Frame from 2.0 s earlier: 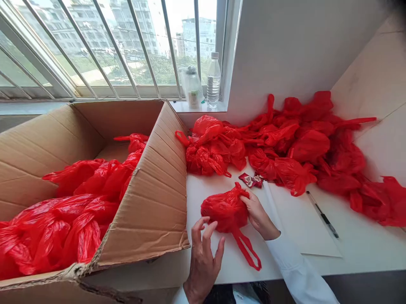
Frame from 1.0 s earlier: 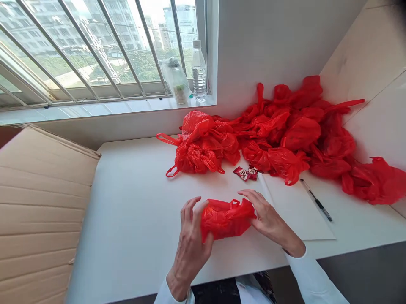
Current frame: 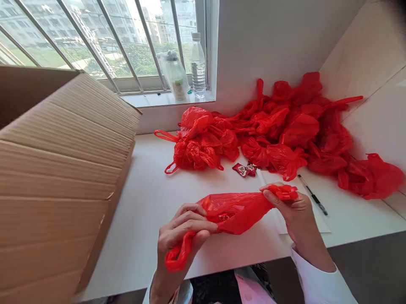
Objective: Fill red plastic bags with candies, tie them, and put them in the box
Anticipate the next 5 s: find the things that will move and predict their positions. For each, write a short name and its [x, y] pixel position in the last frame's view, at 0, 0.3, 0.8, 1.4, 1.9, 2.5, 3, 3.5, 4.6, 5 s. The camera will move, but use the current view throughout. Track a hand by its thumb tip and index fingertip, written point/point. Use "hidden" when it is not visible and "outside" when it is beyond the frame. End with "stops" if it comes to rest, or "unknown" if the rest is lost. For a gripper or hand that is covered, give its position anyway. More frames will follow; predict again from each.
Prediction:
red plastic bag: [233, 213] [236, 218] [228, 223] [217, 208] [217, 210] [203, 205] stops
black and clear pen: [313, 195] [313, 195] [313, 195] [313, 195] [313, 195] [310, 186] [309, 214] [377, 203] [294, 193] [294, 197]
white paper notepad: [293, 190] [293, 190] [293, 190] [293, 190] [293, 190] [293, 190] [293, 190] [298, 194] [288, 215] [285, 211]
left hand: [212, 229]/[219, 230] [218, 251]/[232, 232] [215, 251]/[219, 246] [212, 283]/[205, 232] [203, 215]/[208, 210] [242, 244]/[250, 243] [292, 228]/[289, 228] [282, 210]/[280, 208] [279, 235]/[272, 228] [280, 235]/[273, 229]
right hand: [263, 194]/[262, 192] [283, 201]/[288, 183] [254, 217]/[246, 220] [238, 207]/[226, 203] [221, 212]/[210, 207] [315, 192]/[319, 196] [295, 217]/[298, 219] [361, 193]/[361, 192] [272, 188]/[276, 192] [272, 191]/[278, 198]

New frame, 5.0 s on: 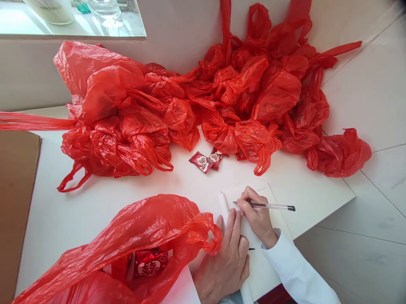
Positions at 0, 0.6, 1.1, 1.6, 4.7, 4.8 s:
red plastic bag: [136, 252] [136, 252] [136, 252] [136, 252] [146, 267] [141, 269]
black and clear pen: [265, 205] [264, 204] [277, 190] [332, 244] [281, 231] [281, 231]
white paper notepad: [257, 249] [257, 248] [257, 247] [269, 251] [256, 273] [256, 273]
left hand: [247, 255]/[239, 248] [247, 254]/[240, 248] [245, 248]/[240, 242] [252, 258]/[259, 263] outside outside
right hand: [240, 199]/[246, 209] [239, 198]/[245, 207] [253, 186]/[260, 194] [301, 232]/[296, 247] outside/[136, 302] outside

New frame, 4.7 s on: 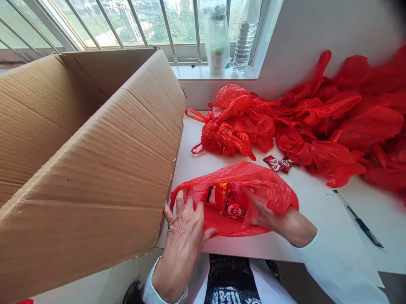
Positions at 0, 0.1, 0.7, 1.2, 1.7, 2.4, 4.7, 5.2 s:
red plastic bag: [235, 199] [233, 198] [239, 195] [247, 198] [239, 193] [235, 188] [263, 227] [281, 247]
left hand: [209, 226]/[202, 206] [207, 221]/[204, 198] [204, 191]/[209, 185] [209, 205]/[216, 190] [229, 207]/[232, 188] [208, 196]/[219, 179] [210, 238]/[207, 176] [287, 210]/[273, 215]

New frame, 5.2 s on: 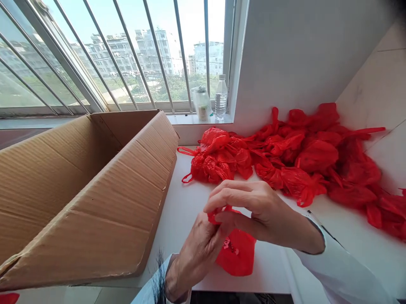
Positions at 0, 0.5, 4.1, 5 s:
red plastic bag: [235, 249] [223, 238] [61, 223] hidden
red plastic bag: hidden hidden [217, 174] [227, 224]
left hand: [235, 219]/[232, 226] [218, 201]/[227, 205] [192, 243]/[197, 246] [212, 220]/[212, 223]
right hand: [223, 214]/[209, 217] [235, 217]/[233, 221] [226, 172]/[219, 170] [245, 223]/[240, 223]

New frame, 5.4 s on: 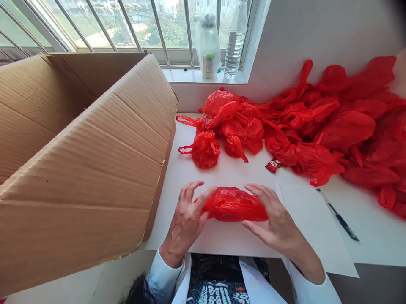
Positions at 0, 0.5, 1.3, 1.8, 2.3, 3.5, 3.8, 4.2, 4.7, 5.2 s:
red plastic bag: [233, 204] [239, 205] [228, 219] [225, 210] [219, 206] [221, 206] [224, 206] [224, 204] [223, 203] [225, 200]
left hand: [206, 205]/[214, 192] [200, 199]/[205, 194] [208, 245]/[219, 245] [263, 253]/[271, 249] unknown
right hand: [248, 216]/[243, 192] [279, 201]/[282, 201] [242, 223]/[236, 223] [243, 219]/[235, 196] [248, 201]/[243, 201] [230, 202]/[228, 195] unknown

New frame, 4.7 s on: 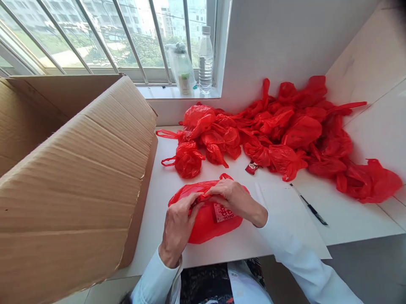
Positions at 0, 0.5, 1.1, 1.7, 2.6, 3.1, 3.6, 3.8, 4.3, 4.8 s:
red plastic bag: [206, 213] [209, 210] [205, 208] [209, 203] [217, 212] [219, 214] [221, 216] [220, 218] [215, 215] [211, 212]
red wrapped candy: [252, 168] [249, 168] [236, 214] [212, 196] [212, 196] [212, 196] [212, 196] [212, 196] [212, 196] hidden
left hand: [200, 202]/[205, 198] [206, 204]/[215, 200] [185, 214]/[191, 203] [181, 213]/[187, 190] [176, 234]/[181, 201] unknown
right hand: [210, 199]/[205, 202] [250, 169]/[248, 164] [240, 209]/[228, 206] [231, 190]/[222, 186] [260, 162]/[255, 159] [268, 147]/[267, 146] [267, 171]/[264, 168] [270, 176]/[262, 171] [243, 206]/[230, 203] [283, 204]/[288, 191]

